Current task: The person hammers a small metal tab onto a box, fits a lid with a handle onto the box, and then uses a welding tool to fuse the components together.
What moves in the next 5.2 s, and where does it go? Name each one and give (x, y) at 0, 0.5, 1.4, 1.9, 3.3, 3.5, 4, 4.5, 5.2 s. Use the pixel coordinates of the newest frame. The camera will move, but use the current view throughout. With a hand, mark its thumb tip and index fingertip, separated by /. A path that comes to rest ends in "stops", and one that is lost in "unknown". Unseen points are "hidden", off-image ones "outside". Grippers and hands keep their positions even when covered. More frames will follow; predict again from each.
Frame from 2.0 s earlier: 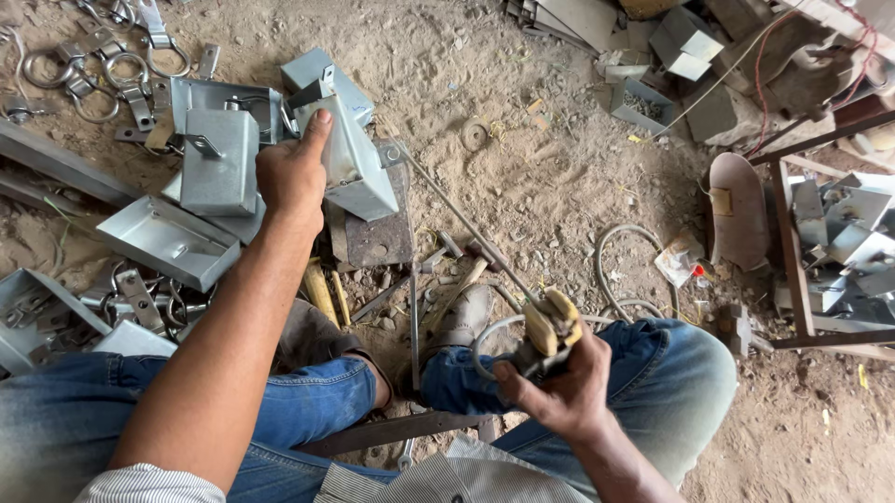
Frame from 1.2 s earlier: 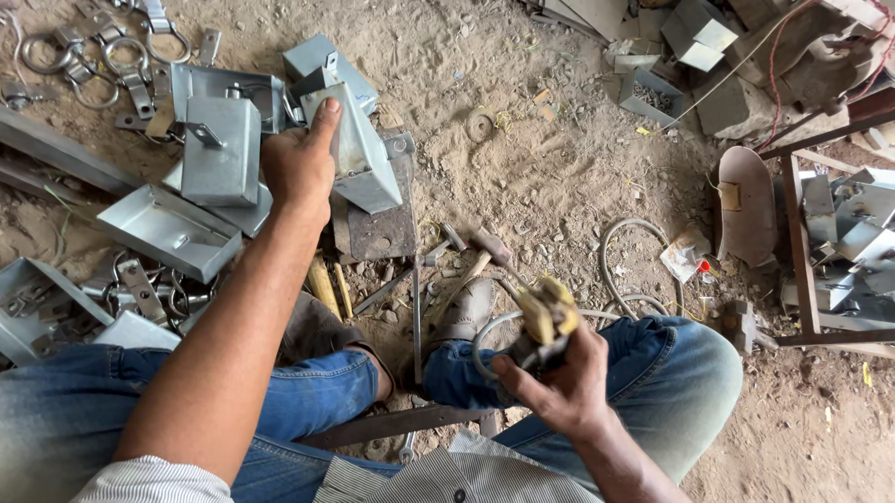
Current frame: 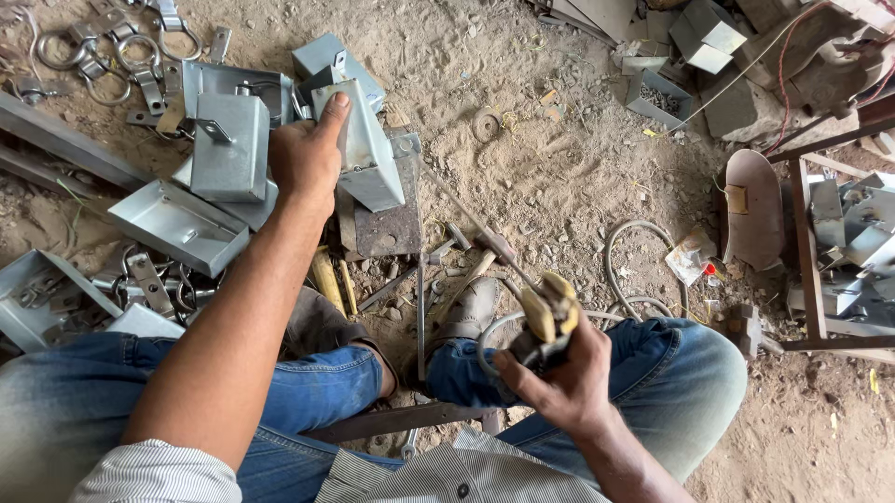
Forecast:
left hand: (343, 98)/(337, 150) (337, 93)/(329, 155) stops
right hand: (501, 354)/(531, 287) (501, 353)/(525, 298) (503, 348)/(526, 299) (505, 352)/(527, 308) (509, 347)/(531, 307) (504, 351)/(528, 311) (499, 351)/(532, 300) (510, 354)/(535, 304) (498, 351)/(519, 316)

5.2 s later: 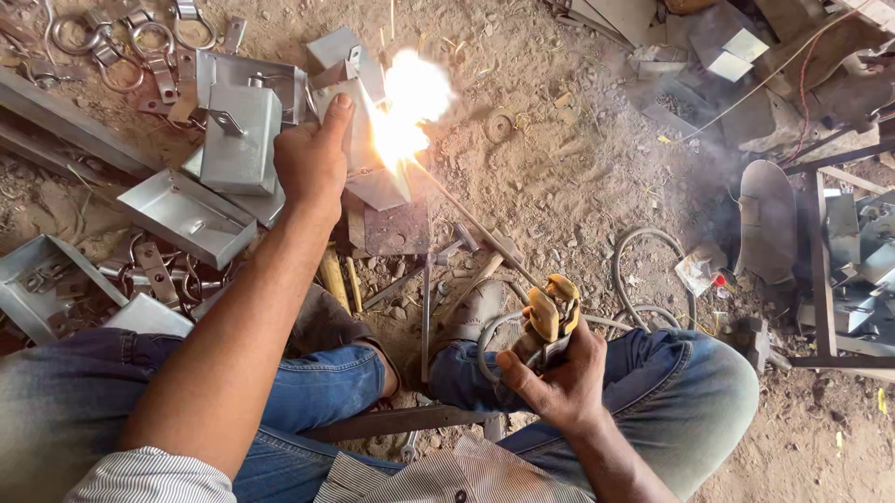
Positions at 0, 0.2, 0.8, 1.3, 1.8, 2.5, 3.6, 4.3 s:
yellow welding electrode holder with rod: (551, 319) (551, 318) (556, 318) (552, 316) (563, 319) (549, 316) (555, 319) (583, 322)
right hand: (503, 355)/(526, 320) (503, 354)/(528, 320) (508, 355)/(533, 313) (504, 354)/(532, 315) (516, 353)/(539, 311) (504, 356)/(528, 315) (510, 359)/(533, 318) (529, 355)/(555, 311)

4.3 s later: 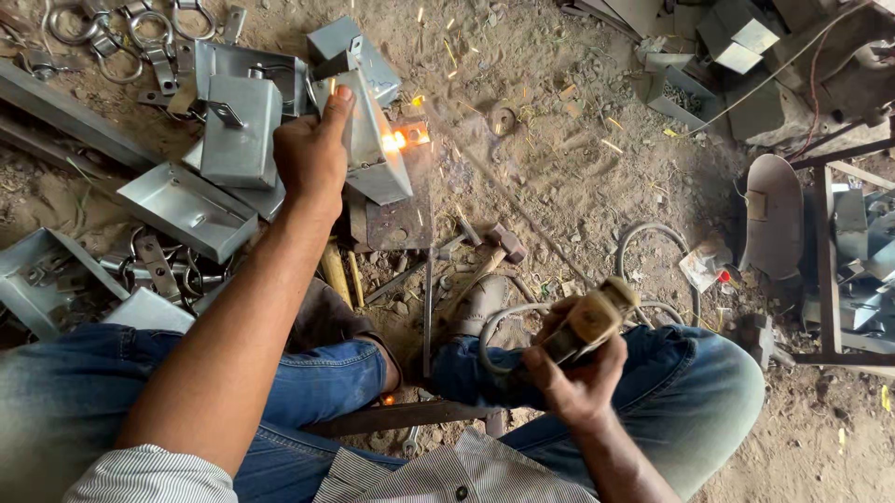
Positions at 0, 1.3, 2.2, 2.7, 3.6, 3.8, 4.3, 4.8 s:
galvanized metal box with tab and ring: (369, 140) (362, 150) (347, 181) stops
yellow welding electrode holder with rod: (589, 321) (596, 298) (505, 295) (507, 294) (516, 297) (509, 297) stops
left hand: (343, 88)/(334, 150) (268, 119)/(304, 130) (299, 181)/(307, 189) (300, 178)/(308, 185) (298, 177)/(313, 185) (288, 179)/(306, 185) stops
right hand: (534, 353)/(560, 310) (545, 320)/(564, 293) (465, 336)/(481, 309) stops

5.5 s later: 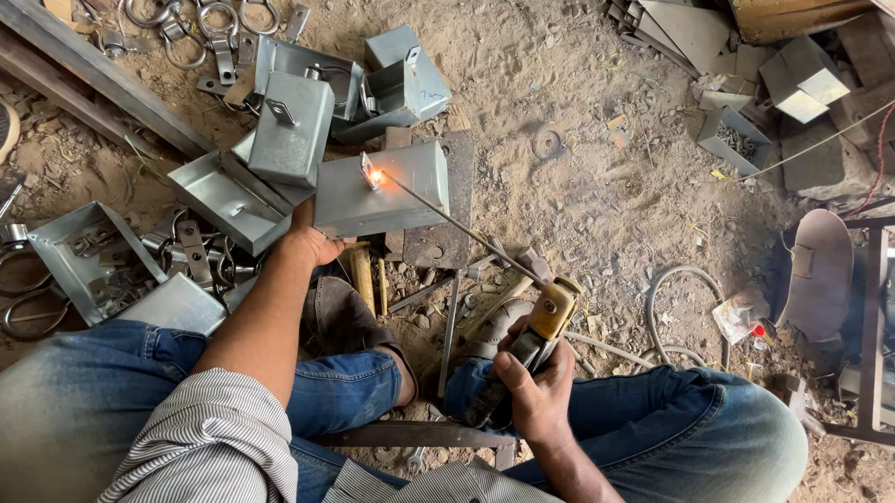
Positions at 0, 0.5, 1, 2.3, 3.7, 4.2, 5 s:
galvanized metal box with tab and ring: (382, 191) (384, 194) (383, 193) (396, 178) (398, 179) (398, 181) (424, 162)
yellow welding electrode holder with rod: (545, 323) (542, 324) (562, 333) (554, 344) (580, 343) (579, 343) (593, 352)
left hand: (334, 186)/(341, 194) (332, 188)/(340, 194) (332, 189)/(344, 196) (326, 190)/(353, 187) (330, 188)/(353, 185) (329, 190)/(353, 190) (379, 168)/(378, 186)
right hand: (502, 360)/(512, 336) (499, 361)/(511, 334) (512, 362)/(526, 335) (503, 370)/(520, 347) (521, 365)/(543, 346) (523, 365)/(545, 346) (533, 382)/(560, 362)

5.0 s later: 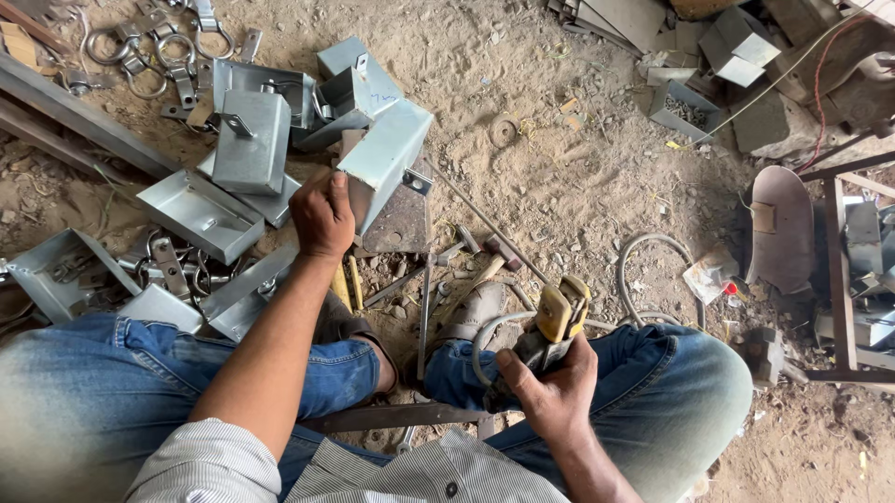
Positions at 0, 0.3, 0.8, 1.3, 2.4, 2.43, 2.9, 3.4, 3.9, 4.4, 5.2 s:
yellow welding electrode holder with rod: (558, 320) (542, 318) (550, 315) (535, 315) (544, 313) (541, 313) (528, 312) (534, 313) (569, 307) stops
left hand: (339, 173)/(344, 191) (338, 172)/(343, 191) (341, 173)/(346, 186) (343, 171)/(347, 190) (344, 173)/(349, 177) (344, 173)/(349, 178) (346, 173)/(349, 186) (347, 174)/(350, 185) (345, 170)/(351, 181) (345, 167)/(351, 188) (353, 149)/(360, 168)
right hand: (504, 356)/(529, 334) (494, 356)/(518, 336) (496, 353)/(523, 331) (488, 353)/(511, 323) (493, 348)/(517, 333) (491, 349)/(516, 332) (484, 349)/(510, 330) (491, 348)/(512, 336) (522, 336)/(548, 317) (513, 335)/(538, 317) (514, 332)/(538, 318)

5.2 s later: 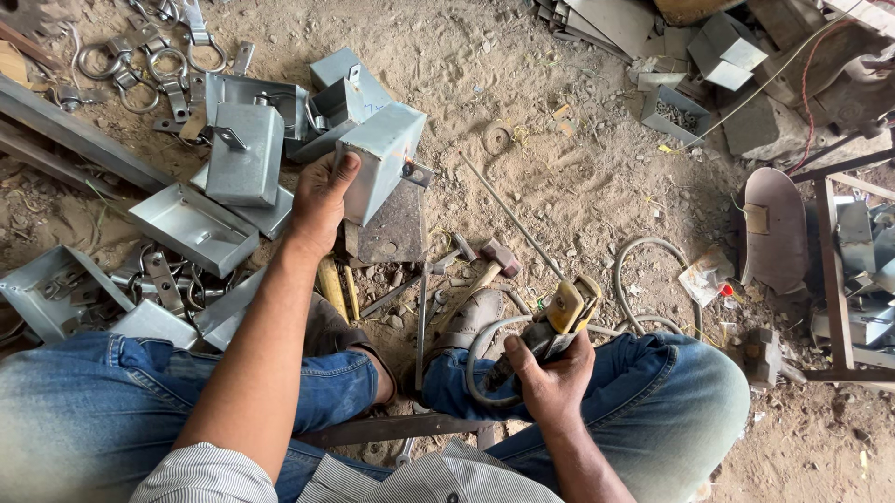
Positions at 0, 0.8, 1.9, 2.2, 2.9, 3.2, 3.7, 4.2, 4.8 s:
galvanized metal box with tab and ring: (380, 161) (399, 168) (404, 213) (414, 218) (416, 217) (420, 214) stops
yellow welding electrode holder with rod: (566, 314) (581, 241) (541, 266) stops
small steel wrench: hidden hidden hidden hidden hidden (513, 235) (463, 241) (456, 215) (452, 221)
left hand: (350, 162)/(356, 180) (410, 196)/(404, 174) (394, 272)/(398, 273) (398, 272)/(401, 274) (410, 284)/(400, 279) (404, 274)/(404, 276) (403, 270)/(402, 278) (418, 277)/(407, 276) (424, 285)/(401, 279)
right hand: (512, 341)/(536, 326) (581, 206)/(578, 213) (446, 313)/(439, 302) (440, 313)/(435, 306) (452, 298)/(455, 297) (517, 235)/(515, 233) (476, 244)/(472, 236) (465, 193)/(462, 191) (461, 193)/(459, 209)

